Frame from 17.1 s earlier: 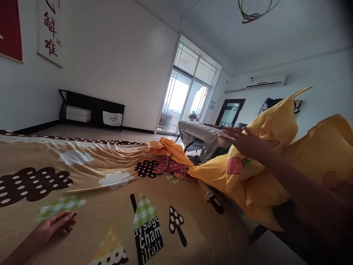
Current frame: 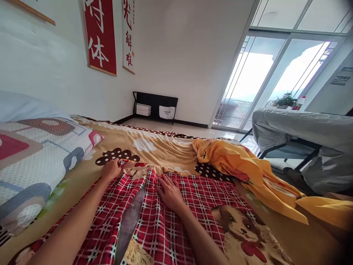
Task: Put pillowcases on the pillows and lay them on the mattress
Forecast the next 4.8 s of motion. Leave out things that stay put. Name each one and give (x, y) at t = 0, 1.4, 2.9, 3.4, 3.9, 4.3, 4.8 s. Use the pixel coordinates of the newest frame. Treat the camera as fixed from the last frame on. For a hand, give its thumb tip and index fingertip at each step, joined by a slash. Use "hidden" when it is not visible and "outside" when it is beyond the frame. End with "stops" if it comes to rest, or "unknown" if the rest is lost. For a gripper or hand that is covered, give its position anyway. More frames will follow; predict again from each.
red plaid pillowcase with puppy print: (164, 225) (163, 214) (174, 241) (169, 240) (170, 237) (171, 226) (165, 216)
left hand: (120, 167)/(120, 165) (127, 172)/(127, 163) (139, 212)/(138, 211) (126, 224)/(124, 232) (139, 197)/(134, 201) (140, 192)/(135, 197) (142, 186)/(138, 192)

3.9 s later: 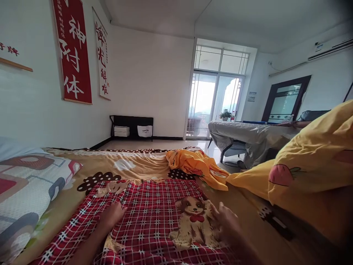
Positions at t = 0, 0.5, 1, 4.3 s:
left hand: (123, 207)/(119, 213) (124, 202)/(120, 210) (126, 197)/(122, 205) unknown
right hand: (214, 206)/(216, 210) (205, 196)/(206, 190) (191, 187)/(194, 183) (97, 215)/(98, 205)

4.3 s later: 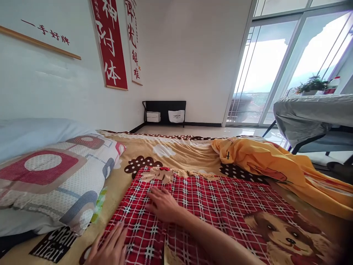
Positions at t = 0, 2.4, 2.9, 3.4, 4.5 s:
red plaid pillowcase with puppy print: (199, 217) (199, 217) (199, 217) (199, 217) (203, 242)
white pillow with red and grey geometric pattern: (61, 177) hidden (67, 194) (91, 201) (99, 202)
right hand: (146, 207)/(144, 193) (256, 223)/(244, 210) (238, 195)/(213, 175) (160, 199)/(158, 197) (186, 216)/(182, 212)

